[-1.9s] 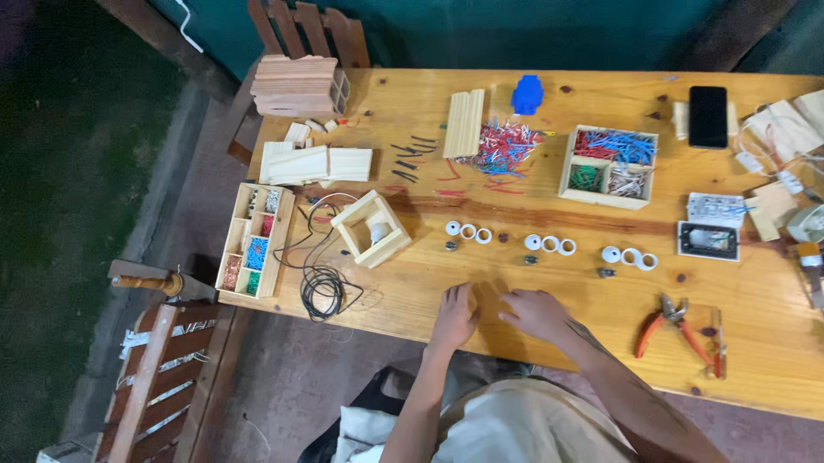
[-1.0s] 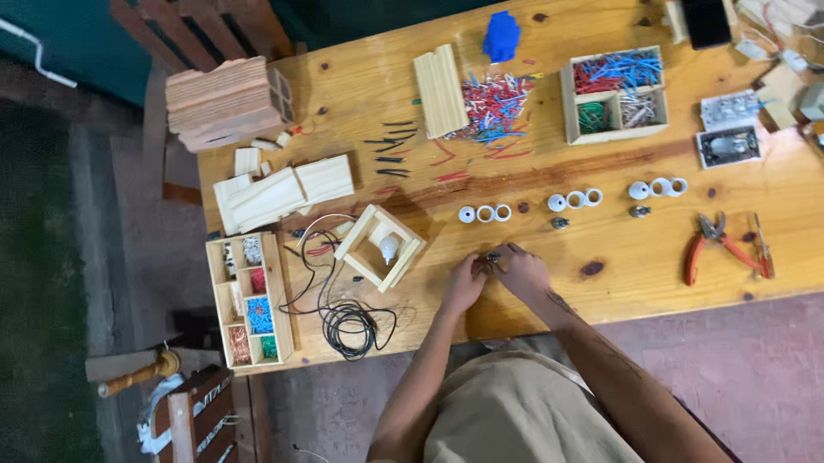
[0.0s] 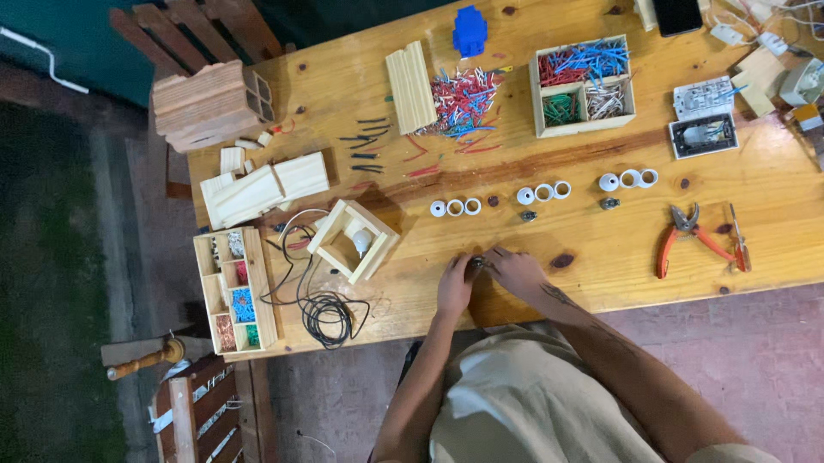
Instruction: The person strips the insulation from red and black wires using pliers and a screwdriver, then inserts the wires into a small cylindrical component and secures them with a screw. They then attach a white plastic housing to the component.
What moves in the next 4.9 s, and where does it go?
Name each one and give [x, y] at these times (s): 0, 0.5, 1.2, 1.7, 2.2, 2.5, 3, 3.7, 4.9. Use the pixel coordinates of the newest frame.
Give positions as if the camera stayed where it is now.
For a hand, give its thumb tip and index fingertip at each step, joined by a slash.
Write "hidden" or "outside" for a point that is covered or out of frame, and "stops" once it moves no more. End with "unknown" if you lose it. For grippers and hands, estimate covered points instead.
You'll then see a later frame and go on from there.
small dark metal lamp socket insert: [478, 264] [479, 264] [498, 270] [520, 267] stops
left hand: [475, 274]/[475, 257] [455, 266]/[453, 248] [467, 262]/[466, 246] [505, 286]/[498, 269] [486, 285]/[486, 280] [465, 263]/[469, 258] [457, 272]/[461, 270] [453, 284]/[456, 280] [435, 260]/[436, 248]
right hand: [489, 270]/[494, 264] [508, 274]/[505, 261] [499, 276]/[499, 265] [523, 272]/[520, 261] [489, 253]/[487, 240] [441, 192]/[438, 187] [425, 175]/[425, 176] [412, 175]/[417, 177] [404, 180]/[398, 171]

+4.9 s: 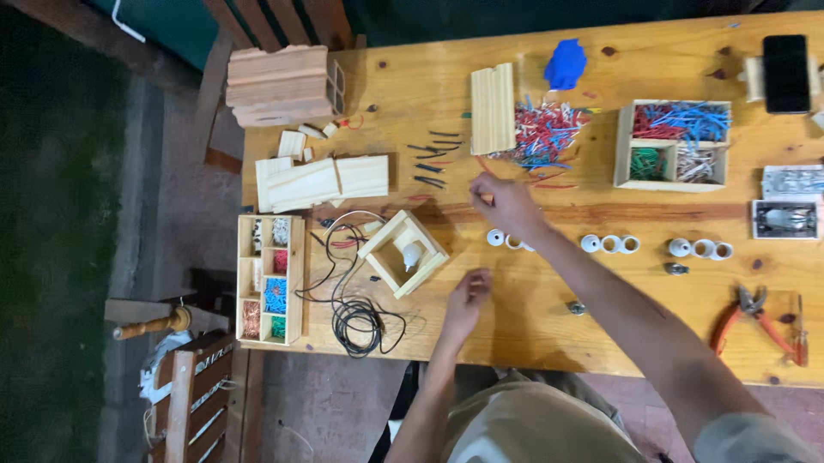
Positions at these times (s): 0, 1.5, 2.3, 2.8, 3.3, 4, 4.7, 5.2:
short red wire: hidden [660, 375] [675, 400] [684, 413] [667, 402] [685, 394] [702, 386] [693, 382]
left hand: [488, 286]/[491, 274] [659, 395]/[678, 378] [652, 395]/[658, 410] [673, 423]/[684, 431] [671, 414]/[682, 403] [627, 355]/[640, 354] [682, 383]/[676, 373] [661, 371]/[656, 366]
right hand: [478, 200]/[473, 190] [657, 356]/[658, 348] [685, 391]/[680, 403] [694, 401]/[685, 410] [680, 388]/[671, 388] [711, 382]/[720, 361] [739, 395]/[754, 399] [740, 394]/[744, 400]

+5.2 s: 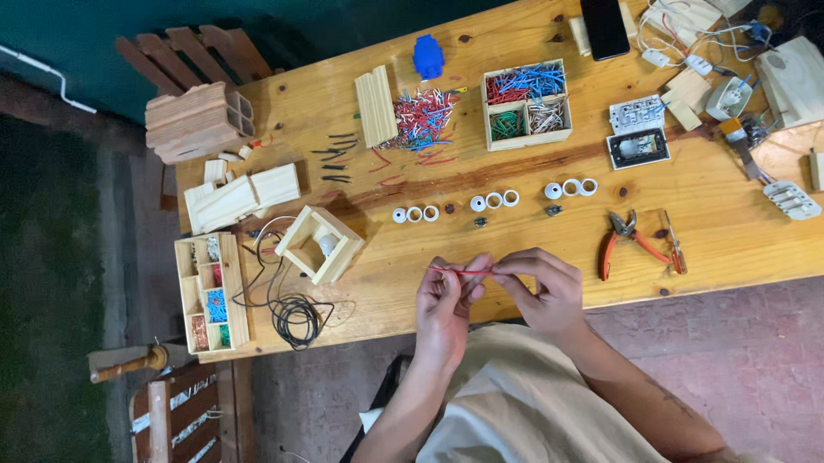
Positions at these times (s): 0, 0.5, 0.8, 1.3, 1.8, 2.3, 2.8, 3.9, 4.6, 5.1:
small dark metal lamp socket insert: [476, 262] [476, 262] [476, 262] [476, 262] [477, 254] [436, 305] [418, 322] [422, 314] [420, 329] [506, 319]
short red wire: [469, 271] [449, 279] [494, 263] [564, 237] [543, 262] [498, 300] [472, 331] [468, 311] [452, 295] [528, 285]
left hand: [452, 271]/[457, 271] [437, 263]/[425, 279] [452, 253]/[445, 263] [472, 281]/[470, 254] [489, 264]/[484, 250] [461, 316]/[450, 282] [447, 330]/[434, 300] [443, 325]/[443, 294] [421, 311]/[433, 323] [508, 298]/[504, 303]
right hand: [494, 270]/[491, 272] [471, 276]/[462, 285] [463, 275]/[463, 263] [572, 239]/[571, 239] [548, 256]/[546, 256] [492, 305]/[503, 299] [473, 330]/[469, 322] [454, 314]/[453, 301] [433, 308]/[443, 307] [514, 301]/[521, 295]

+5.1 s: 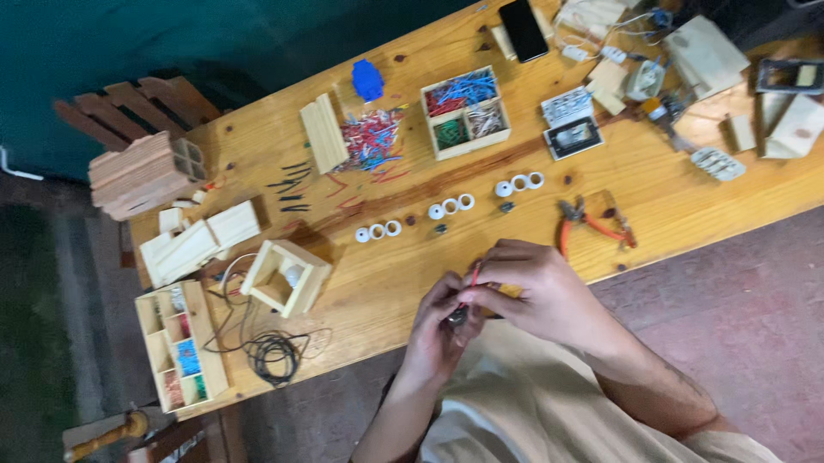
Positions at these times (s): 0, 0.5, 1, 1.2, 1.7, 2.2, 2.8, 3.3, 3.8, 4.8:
small dark metal lamp socket insert: [457, 314] [512, 293] [493, 282] [472, 285] [401, 272] [393, 276] [404, 294] [410, 296] [410, 299] [402, 311]
short red wire: [474, 278] [520, 254] [480, 241] [462, 248] [384, 234] [384, 239] [385, 255] [392, 255] [389, 259] [401, 284]
screwdriver with orange and clear handle: [622, 221] [622, 221] [632, 203] [636, 196] [480, 286] [472, 297] [494, 307] [501, 300] [502, 305] [506, 321]
left hand: [460, 293]/[459, 300] [516, 276]/[522, 271] [490, 263]/[492, 265] [474, 267]/[475, 270] [393, 254]/[397, 256] [389, 262]/[393, 265] [395, 274]/[405, 281] [396, 276]/[412, 283] [389, 283]/[410, 288] [394, 317]/[402, 304]
right hand: [458, 295]/[465, 287] [529, 269]/[526, 256] [615, 228]/[635, 220] [631, 205]/[632, 202] [484, 295]/[491, 278] [481, 320]/[492, 285] [516, 333]/[537, 314] [527, 336]/[555, 289] [519, 330]/[540, 311] [531, 354]/[543, 318]

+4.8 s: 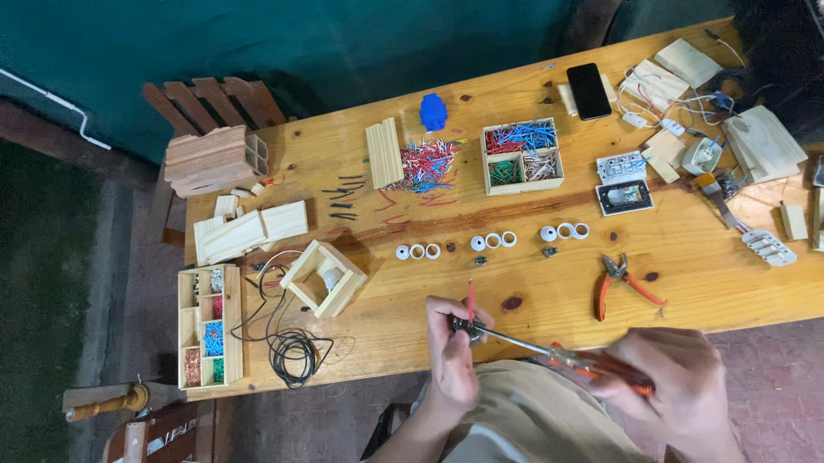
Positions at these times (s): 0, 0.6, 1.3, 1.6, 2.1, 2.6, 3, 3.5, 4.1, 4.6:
small dark metal lamp socket insert: [467, 327] [479, 333] [478, 325] [484, 327] [478, 314] [484, 322] [478, 317] [468, 315] [486, 305] [480, 314]
short red wire: [470, 301] [486, 315] [481, 307] [487, 309] [479, 287] [499, 310] [482, 301] [477, 292] [500, 289] [494, 299]
screwdriver with orange and clear handle: [564, 358] [577, 345] [571, 345] [577, 337] [566, 334] [574, 343] [551, 347] [536, 345] [538, 340] [520, 339]
left hand: [461, 330]/[466, 321] [482, 340]/[476, 328] [480, 331]/[474, 319] [490, 334]/[481, 321] [484, 321]/[478, 311] [485, 329]/[482, 314] [455, 294]/[479, 298] [445, 291]/[485, 314] [468, 295]/[498, 310] [459, 304]/[466, 313]
right hand: [597, 391]/[607, 360] [599, 351]/[610, 356] [580, 353]/[578, 329] [590, 342]/[609, 347] [574, 346]/[562, 327] [586, 354]/[575, 331] [576, 371]/[542, 344] [559, 366]/[525, 342] [544, 337]/[506, 324] [543, 367]/[518, 335]

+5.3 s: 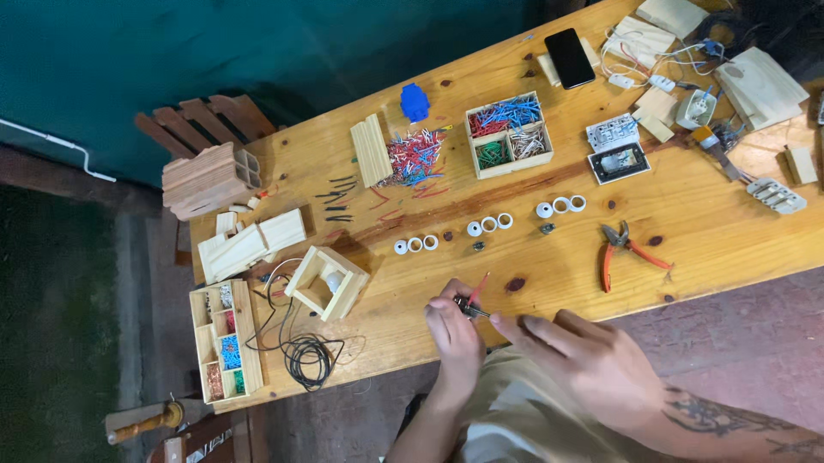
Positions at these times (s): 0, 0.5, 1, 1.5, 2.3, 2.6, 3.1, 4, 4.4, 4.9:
small dark metal lamp socket insert: [466, 306] [473, 309] [469, 311] [445, 321] [437, 325] [437, 320] [440, 313] [484, 272] [482, 278] [467, 282]
short red wire: [478, 287] [483, 280] [472, 289] [448, 308] [441, 304] [438, 301] [436, 292] [471, 248] hidden hidden
screwdriver with orange and clear handle: [502, 322] [513, 321] [506, 323] [474, 335] [497, 342] [476, 327] [457, 316] [644, 249] [679, 236] [684, 231]
left hand: [457, 303]/[455, 302] [446, 300]/[481, 309] [451, 300]/[482, 309] [452, 310]/[450, 316] [412, 304]/[450, 326] [409, 302]/[449, 323] [415, 296]/[453, 314] [483, 277]/[485, 261] [497, 277]/[481, 268] [477, 279]/[463, 275]
right hand: [539, 354]/[502, 320] [519, 324]/[493, 312] [520, 341]/[497, 315] [516, 366]/[477, 327] [474, 334]/[453, 336] [482, 334]/[469, 323] [494, 341]/[464, 308] [643, 255]/[639, 250] [672, 239]/[684, 235] [663, 253]/[659, 249]

